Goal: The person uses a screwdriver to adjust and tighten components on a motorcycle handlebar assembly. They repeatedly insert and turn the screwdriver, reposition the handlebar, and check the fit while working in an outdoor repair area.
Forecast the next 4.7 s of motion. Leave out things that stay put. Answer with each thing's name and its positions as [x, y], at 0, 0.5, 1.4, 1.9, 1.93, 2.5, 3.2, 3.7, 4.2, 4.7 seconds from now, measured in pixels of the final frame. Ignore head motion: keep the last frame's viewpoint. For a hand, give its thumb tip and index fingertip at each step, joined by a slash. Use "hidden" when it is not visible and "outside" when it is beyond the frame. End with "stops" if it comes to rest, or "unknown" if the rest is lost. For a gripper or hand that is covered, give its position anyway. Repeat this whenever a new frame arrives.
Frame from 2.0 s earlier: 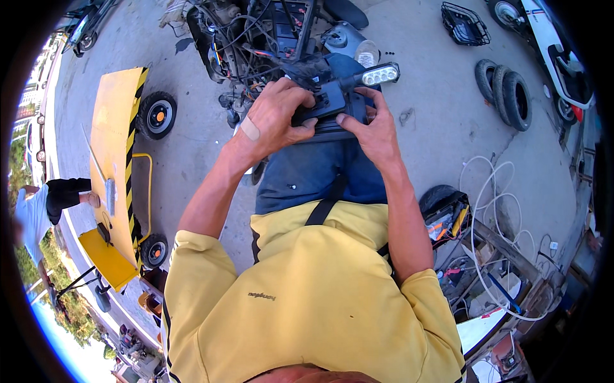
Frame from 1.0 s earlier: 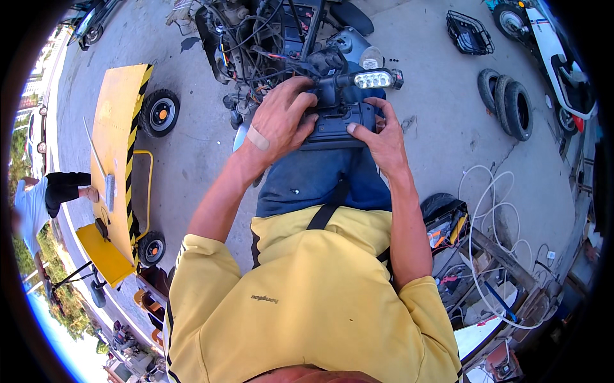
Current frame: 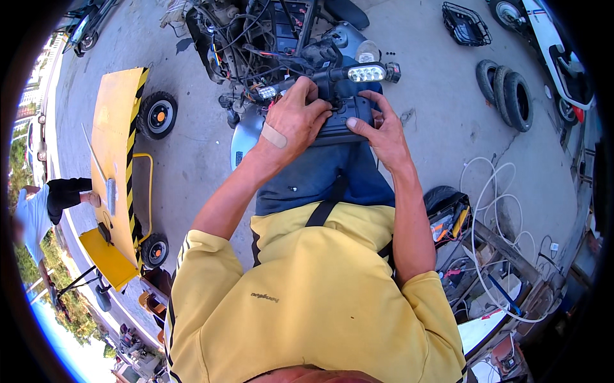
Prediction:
black plastic instrument housing: [340, 124] [340, 124] [329, 124] [330, 123] [330, 123] [330, 122] [327, 125] [331, 126] stops
black LED turn signal bar: [320, 80] [321, 81] [317, 88] [318, 88] [318, 88] [318, 88] [323, 105] [328, 108] stops
left hand: [325, 116]/[324, 108] [325, 116]/[322, 109] [303, 110]/[300, 84] [303, 109]/[303, 77] [303, 109]/[302, 77] [303, 109]/[301, 78] [307, 130]/[314, 100] [310, 131]/[321, 102] [312, 129]/[320, 103] [309, 130]/[317, 106]

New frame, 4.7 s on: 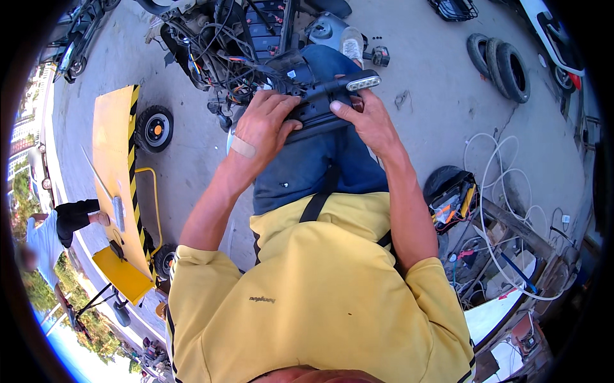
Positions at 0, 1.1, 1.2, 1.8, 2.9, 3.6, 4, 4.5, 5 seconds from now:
orange-handled screwdriver: [357, 104] [364, 114] [363, 116] [363, 119] [358, 108] [364, 110] [367, 102] [368, 93] [373, 91]
left hand: [294, 124]/[297, 99] [292, 131]/[304, 97] [292, 132]/[304, 98] [286, 130]/[294, 99] [291, 129]/[301, 101] [294, 134]/[278, 89] [293, 128]/[273, 96] [287, 92]/[289, 97] [291, 88]/[291, 97]
right hand: [336, 102]/[335, 85] [329, 118]/[343, 87] [328, 123]/[343, 88] [334, 128]/[341, 87] [328, 99]/[344, 79] [333, 97]/[347, 89] [335, 84]/[347, 85] [334, 80]/[345, 74] [342, 77]/[349, 75]

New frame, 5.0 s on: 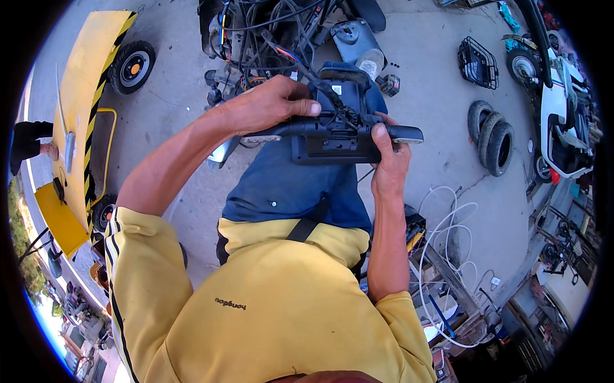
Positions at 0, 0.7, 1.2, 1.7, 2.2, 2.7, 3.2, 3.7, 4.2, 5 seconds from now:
orange-handled screwdriver: [394, 148] [389, 150] [387, 155] [403, 187] [358, 180] [428, 238] [389, 203] [399, 195] [394, 194] [373, 196]
left hand: [321, 109]/[309, 112] [316, 130]/[308, 119] [313, 139]/[309, 120] [320, 130]/[303, 117] [325, 131]/[306, 117] stops
right hand: [378, 126]/[376, 115] [368, 128]/[374, 116] [362, 135]/[374, 116] [386, 167]/[397, 153] [338, 167]/[340, 150] [506, 284]/[546, 251] [454, 203]/[485, 177] [456, 185]/[485, 165] [440, 181]/[474, 147] [362, 190]/[390, 107]

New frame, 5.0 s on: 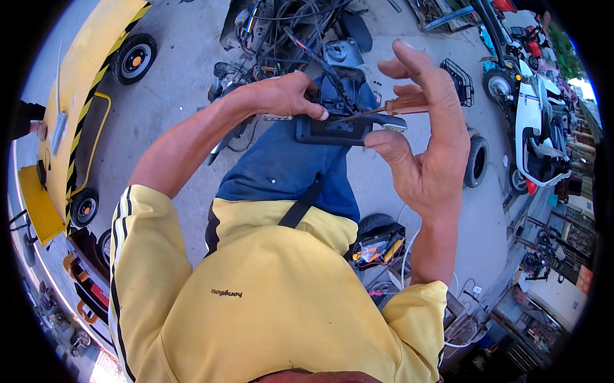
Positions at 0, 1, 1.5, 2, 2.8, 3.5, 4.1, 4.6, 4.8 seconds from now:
orange-handled screwdriver: [386, 108] [389, 113] [389, 103] [379, 103] [375, 101] [416, 153] [376, 138] stops
left hand: [323, 116]/[308, 107] [323, 119]/[307, 106] [322, 119]/[305, 106] [320, 119]/[310, 106] [316, 119]/[310, 107] [320, 116]/[307, 100] [298, 120]/[298, 102] [259, 184]/[264, 177] [259, 175]/[264, 170]
right hand: [377, 110]/[395, 47] [392, 111]/[394, 61] [384, 105]/[396, 43] [361, 107]/[374, 51] [364, 98]/[378, 58] [395, 145]/[400, 135] [356, 126]/[358, 126] stops

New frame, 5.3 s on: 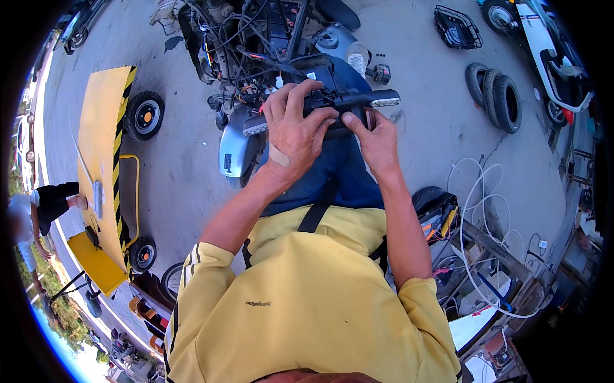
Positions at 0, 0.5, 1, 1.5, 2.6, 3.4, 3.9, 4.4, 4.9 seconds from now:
orange-handled screwdriver: [369, 122] [368, 121] [368, 121] [368, 121] [377, 118] [369, 120] [367, 120] [367, 121] [415, 151]
left hand: [327, 122]/[332, 113] [328, 122]/[330, 113] [329, 121]/[334, 112] [333, 122]/[332, 113] [340, 119]/[337, 110] [328, 119]/[331, 112] [325, 117]/[329, 112] [328, 123]/[334, 115] [333, 120]/[333, 112]
right hand: [343, 116]/[348, 110] [342, 116]/[346, 110] [343, 117]/[347, 108] [342, 117]/[348, 110] [352, 115]/[357, 112] [345, 117]/[349, 114] [343, 118]/[350, 113] [342, 119]/[350, 110] [418, 134]/[414, 111]

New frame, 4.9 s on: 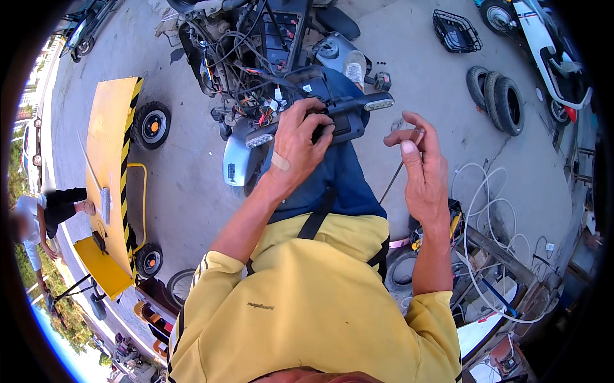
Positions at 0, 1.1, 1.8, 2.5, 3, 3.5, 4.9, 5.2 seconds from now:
black plastic instrument housing: [336, 124] [339, 120] [338, 123] [330, 126] [323, 128] [322, 130] [328, 127] [329, 127]
orange-handled screwdriver: [407, 156] [376, 112] [354, 80] [340, 82] [340, 91] [333, 96] [331, 97] [321, 103]
left hand: [327, 130]/[327, 122] [330, 128]/[329, 118] [331, 132]/[330, 119] [321, 134]/[315, 112] [300, 136]/[292, 112] [308, 131]/[303, 107] [315, 149]/[313, 112] [315, 148]/[314, 113]
right hand: [408, 140]/[405, 117] [377, 104]/[398, 53] [350, 75]/[342, 17] [330, 80]/[309, 27] [340, 83]/[317, 13] [331, 92]/[306, 25] [336, 82]/[308, 25] [324, 101]/[310, 26]

